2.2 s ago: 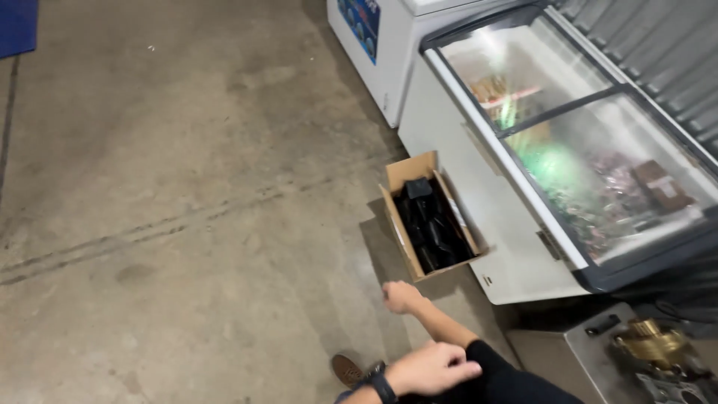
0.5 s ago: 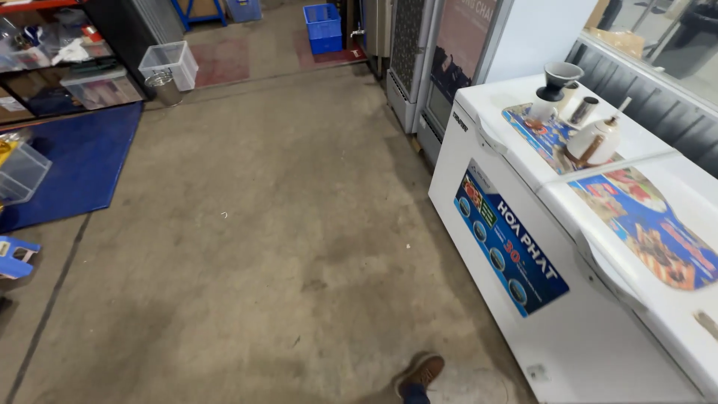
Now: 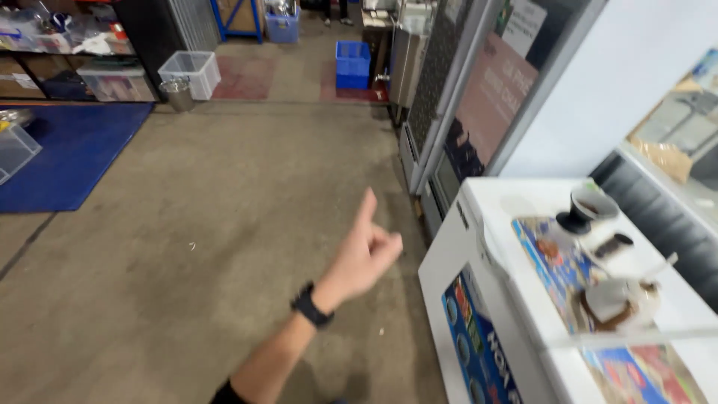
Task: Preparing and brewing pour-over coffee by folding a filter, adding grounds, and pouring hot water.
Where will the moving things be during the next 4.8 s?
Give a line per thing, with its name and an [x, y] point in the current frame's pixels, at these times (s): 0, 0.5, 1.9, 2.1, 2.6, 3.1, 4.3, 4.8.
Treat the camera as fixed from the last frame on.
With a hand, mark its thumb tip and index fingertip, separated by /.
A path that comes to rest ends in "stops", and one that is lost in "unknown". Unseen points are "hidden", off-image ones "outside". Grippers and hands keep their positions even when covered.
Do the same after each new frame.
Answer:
white gooseneck kettle with wooden handle: [620, 303] [620, 303] [617, 285] [615, 285] [626, 261] [621, 247] [626, 259] [633, 264]
left hand: [400, 240]/[373, 196] [492, 171]/[500, 158] [580, 199]/[602, 176] [578, 198]/[600, 176] [577, 204]/[601, 176] [580, 208]/[601, 179] [584, 209]/[596, 176] [582, 210]/[593, 176]

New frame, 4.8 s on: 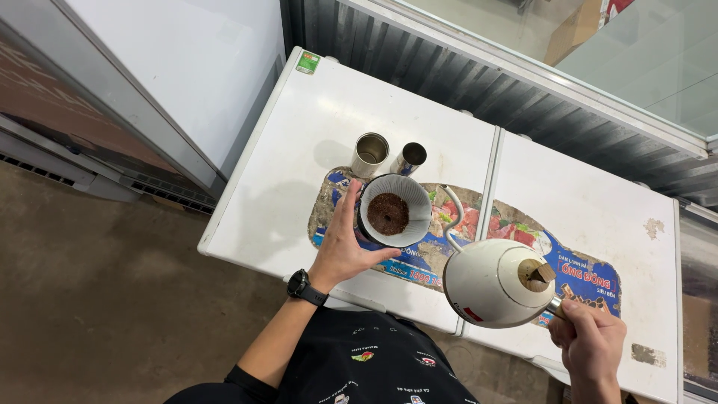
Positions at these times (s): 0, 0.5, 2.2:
white gooseneck kettle with wooden handle: [499, 283] [494, 249] hidden
left hand: [397, 253]/[355, 182] [372, 259]/[322, 190] [378, 263]/[344, 176]
right hand: [568, 304]/[575, 338] [539, 276]/[532, 297] unknown

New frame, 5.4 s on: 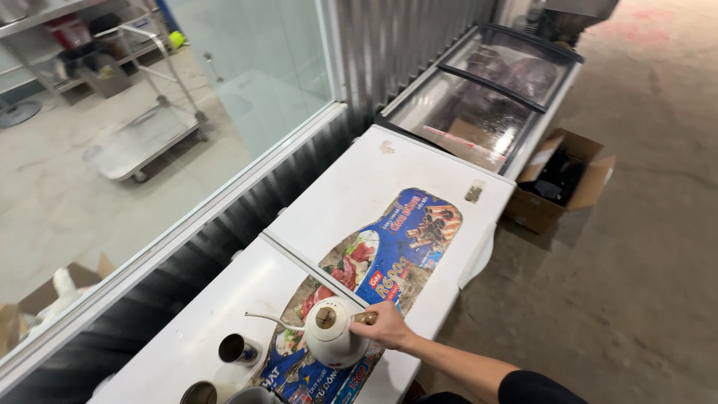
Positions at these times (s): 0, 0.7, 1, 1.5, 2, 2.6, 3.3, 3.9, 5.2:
white gooseneck kettle with wooden handle: [335, 332] [359, 355] [357, 358] [359, 351] [365, 344] [364, 355] [355, 362] stops
right hand: [351, 326]/[372, 332] [383, 328]/[423, 328] [388, 329]/[425, 331] [386, 315]/[408, 323] [386, 308]/[411, 315] [384, 321]/[416, 321] [372, 327]/[405, 326] stops

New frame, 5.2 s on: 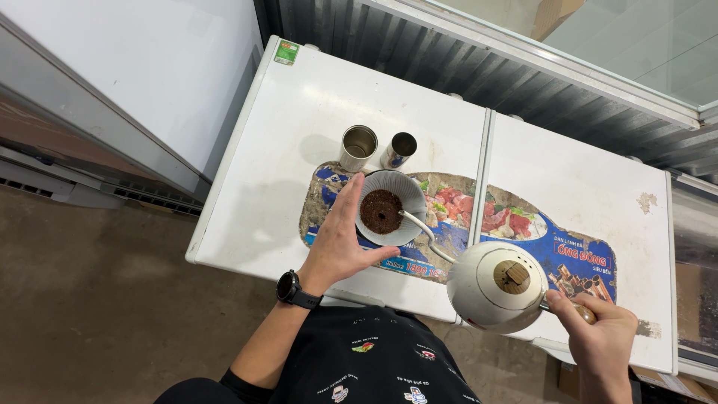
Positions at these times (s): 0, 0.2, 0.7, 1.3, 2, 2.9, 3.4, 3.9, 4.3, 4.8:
white gooseneck kettle with wooden handle: [497, 286] [498, 286] [499, 286] [502, 291] [502, 283] [501, 281] [500, 294] [505, 284] [503, 302] [498, 292]
right hand: [551, 294]/[585, 333] [550, 293]/[587, 333] [550, 291]/[586, 332] [548, 296]/[590, 335] [553, 286]/[596, 328] [554, 285]/[594, 329] [547, 299]/[597, 339] [558, 287]/[606, 332] [551, 303]/[597, 347] [549, 296]/[592, 344]

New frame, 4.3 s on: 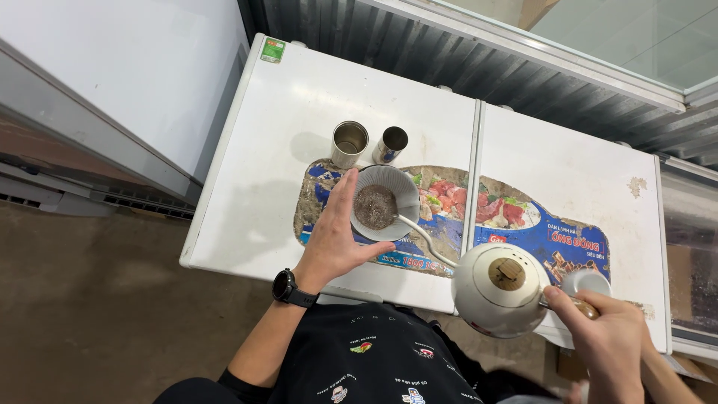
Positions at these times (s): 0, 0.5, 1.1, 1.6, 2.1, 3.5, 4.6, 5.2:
white gooseneck kettle with wooden handle: [501, 290] [496, 280] [484, 291] [499, 288] [487, 278] [499, 276] [503, 280] [489, 286]
left hand: [393, 244]/[356, 170] [392, 244]/[355, 169] [391, 248]/[350, 173] [386, 248]/[347, 178] [387, 247]/[347, 178] [374, 246]/[337, 180] [367, 247]/[337, 192] [366, 245]/[338, 194]
right hand: [549, 289]/[595, 330] [546, 282]/[591, 327] [532, 291]/[576, 331] [548, 289]/[594, 333] [533, 279]/[578, 317] [554, 277]/[601, 320] [552, 284]/[598, 324] [536, 291]/[568, 332]

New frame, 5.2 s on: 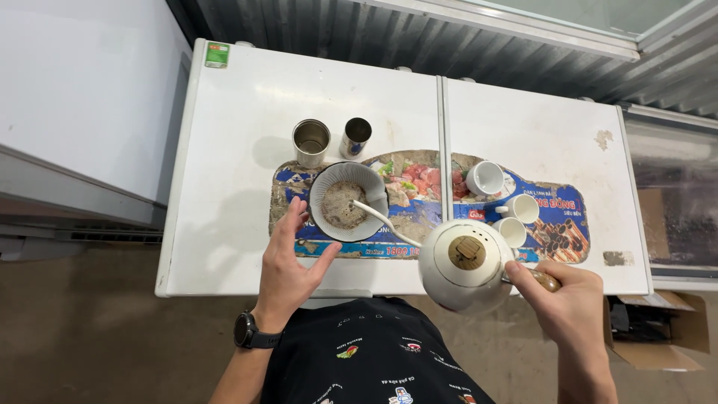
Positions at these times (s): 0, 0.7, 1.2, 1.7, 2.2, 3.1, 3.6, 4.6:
white gooseneck kettle with wooden handle: [466, 267] [465, 275] [483, 271] [473, 274] [483, 259] [470, 261] [490, 268] [475, 254]
left hand: [337, 247]/[297, 200] [336, 246]/[299, 200] [335, 247]/[298, 203] [334, 247]/[297, 205] [330, 252]/[293, 211] [326, 252]/[288, 211] [330, 248]/[294, 208] [327, 250]/[289, 209]
right hand: [510, 265]/[545, 301] [511, 274]/[563, 307] [533, 270]/[582, 308] [519, 270]/[568, 305] [532, 254]/[583, 293] [518, 254]/[574, 290] [538, 262]/[581, 300] [523, 243]/[578, 282]

